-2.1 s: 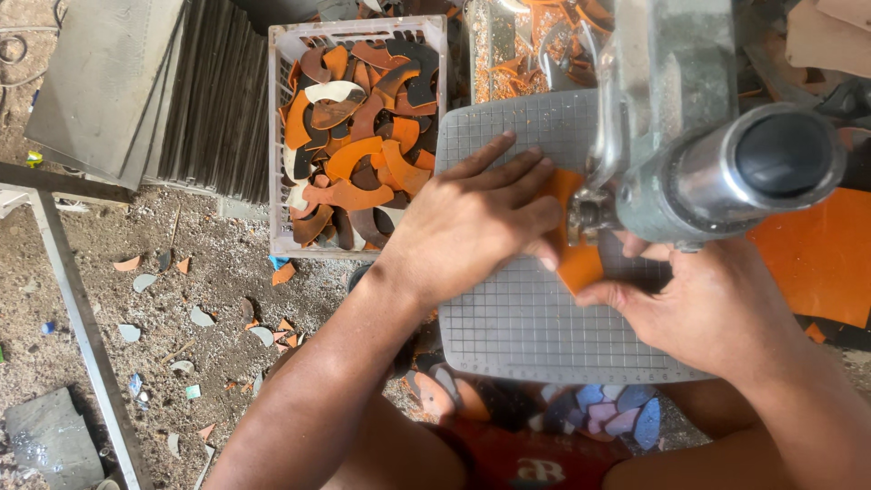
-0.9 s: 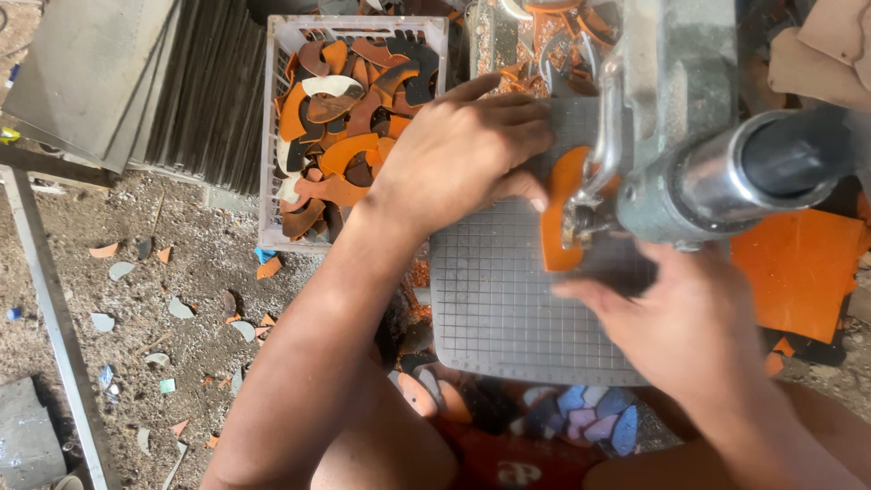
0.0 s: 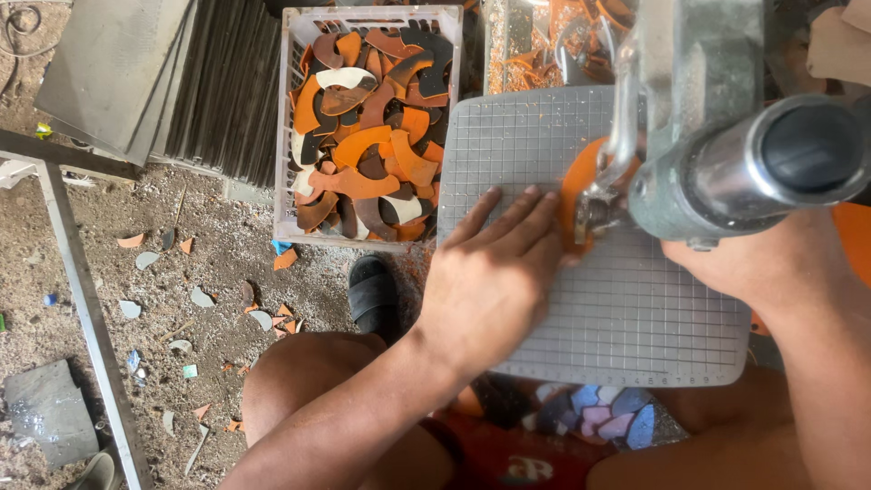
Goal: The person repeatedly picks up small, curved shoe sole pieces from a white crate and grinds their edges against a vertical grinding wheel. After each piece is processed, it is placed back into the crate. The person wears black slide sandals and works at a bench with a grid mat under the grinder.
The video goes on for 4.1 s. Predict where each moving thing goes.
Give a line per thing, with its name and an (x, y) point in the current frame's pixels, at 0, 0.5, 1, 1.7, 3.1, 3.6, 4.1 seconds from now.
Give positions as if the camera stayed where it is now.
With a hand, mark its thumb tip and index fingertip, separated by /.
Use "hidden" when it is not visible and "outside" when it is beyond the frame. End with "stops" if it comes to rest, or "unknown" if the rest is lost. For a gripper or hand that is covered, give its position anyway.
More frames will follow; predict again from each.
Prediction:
orange curved sole piece: (577, 191) (586, 177) (599, 154) (359, 149) stops
left hand: (567, 249)/(555, 237) (561, 239)/(560, 227) (546, 196)/(581, 190) (345, 165)/(330, 144) (551, 370)/(547, 337) (553, 342)/(550, 307) (573, 328)/(549, 296)
right hand: (654, 207)/(669, 199) (662, 205)/(682, 206) (670, 193)/(692, 200) (579, 304)/(595, 285) (638, 335)/(662, 315) (642, 392)/(625, 313) (642, 370)/(630, 294)

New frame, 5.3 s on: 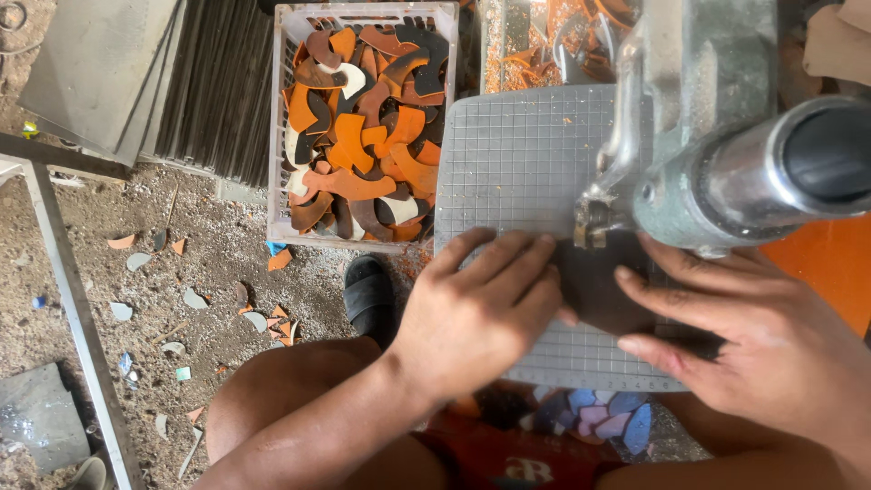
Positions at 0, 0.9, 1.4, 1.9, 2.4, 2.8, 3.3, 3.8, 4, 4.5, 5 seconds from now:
dark brown curved sole piece: (600, 279) (590, 267) (583, 254) (577, 237) (572, 231) (564, 226) (571, 210) (578, 195) (582, 188) (587, 179) (598, 162)
left hand: (566, 311)/(536, 288) (557, 287)/(531, 254) (552, 266)/(535, 235) (548, 244)/(539, 205) (549, 235)/(542, 172) (591, 329)/(546, 283) (593, 290)/(549, 260) (582, 278)/(546, 250) (583, 271)/(554, 240) (570, 263)/(558, 234) (572, 235)/(571, 193)
right hand: (630, 354)/(627, 283) (610, 340)/(615, 273) (596, 327)/(620, 258) (582, 307)/(616, 246) (577, 305)/(619, 244) (659, 257)/(632, 230) (639, 240)/(636, 215) (625, 244)/(647, 220) (638, 241)/(652, 223) (628, 245)/(669, 219) (648, 226)/(670, 204)

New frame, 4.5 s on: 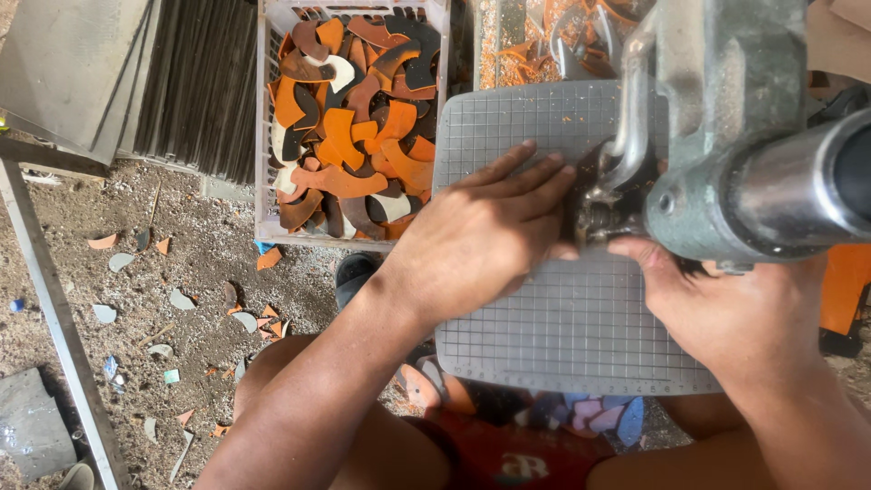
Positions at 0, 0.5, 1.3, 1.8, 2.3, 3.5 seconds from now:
dark brown curved sole piece: (582, 174) (594, 157) (379, 133) stops
left hand: (565, 260)/(553, 230) (567, 231)/(565, 189) (330, 160)/(323, 142) (302, 219)/(290, 191) (331, 233)/(321, 203) (488, 294)/(489, 267)
right hand: (622, 241)/(664, 214) (642, 221)/(665, 199) (580, 293)/(591, 273) (498, 356)/(514, 347) (504, 369)/(516, 340) (669, 347)/(657, 339)

